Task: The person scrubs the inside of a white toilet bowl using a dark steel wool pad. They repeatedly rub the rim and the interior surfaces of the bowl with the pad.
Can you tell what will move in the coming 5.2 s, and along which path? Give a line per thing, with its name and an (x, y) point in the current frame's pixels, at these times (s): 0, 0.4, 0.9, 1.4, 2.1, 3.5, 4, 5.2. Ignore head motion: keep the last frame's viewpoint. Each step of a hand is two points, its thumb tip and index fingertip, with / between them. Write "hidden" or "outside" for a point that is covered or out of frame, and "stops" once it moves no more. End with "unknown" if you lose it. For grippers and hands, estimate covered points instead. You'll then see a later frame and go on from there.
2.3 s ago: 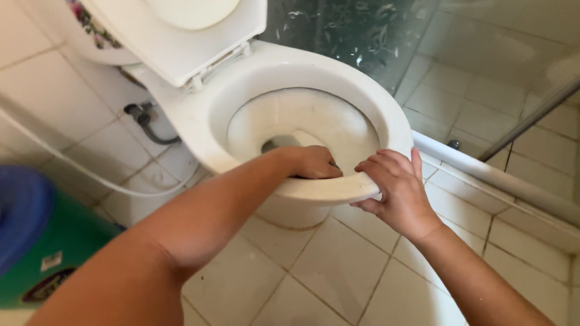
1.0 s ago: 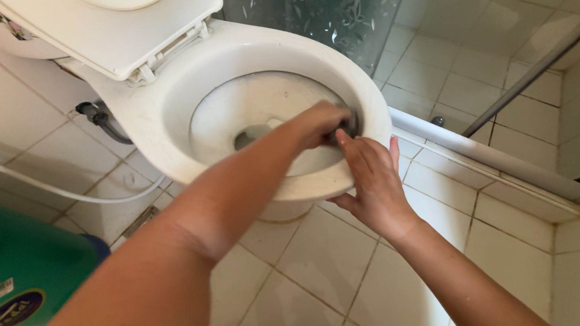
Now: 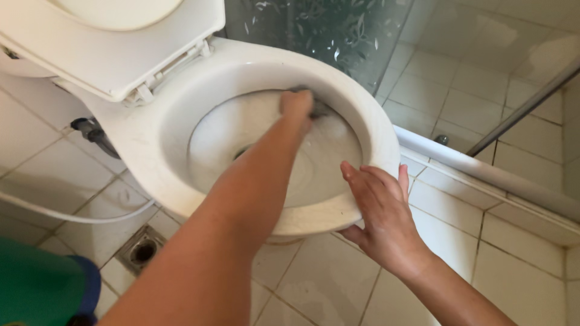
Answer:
dark steel wool pad: (311, 102) (243, 93) (292, 93) (193, 60) (187, 96) (243, 189) (237, 192) (254, 187)
left hand: (308, 96)/(306, 89) (245, 92)/(237, 89) (295, 87)/(292, 80) (187, 67)/(179, 47) (208, 124)/(208, 119) (271, 202)/(253, 195) (264, 199)/(246, 193) (290, 194)/(279, 193)

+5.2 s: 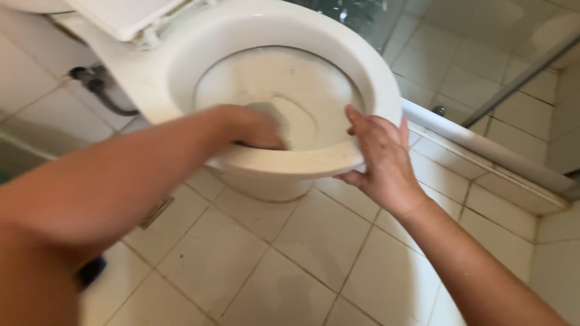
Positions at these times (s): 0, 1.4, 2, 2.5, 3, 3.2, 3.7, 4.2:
dark steel wool pad: (258, 145) (319, 146) (285, 147) (302, 148) (264, 148) (296, 145) (269, 144) (301, 152)
left hand: (293, 152)/(282, 153) (347, 144)/(344, 156) (287, 155)/(288, 145) (294, 159)/(305, 153) (272, 154)/(288, 149) (293, 158)/(309, 141) (264, 158)/(277, 151) (297, 162)/(302, 147)

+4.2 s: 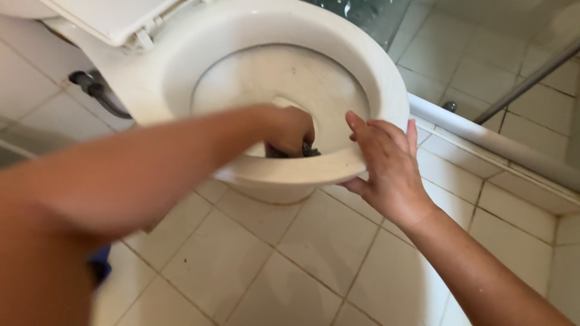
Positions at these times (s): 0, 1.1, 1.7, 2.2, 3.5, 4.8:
dark steel wool pad: (299, 152) (358, 102) (352, 106) (243, 43) hidden hidden
white toilet seat: (118, 15) (118, 15) (118, 15) (118, 15) (118, 15) outside
left hand: (294, 162)/(300, 146) (356, 107)/(355, 92) (349, 115)/(350, 96) (265, 63)/(265, 60) outside outside
right hand: (338, 179)/(349, 112) (337, 182)/(345, 117) (337, 181)/(346, 120) (338, 182)/(341, 123) (328, 192)/(326, 124) outside

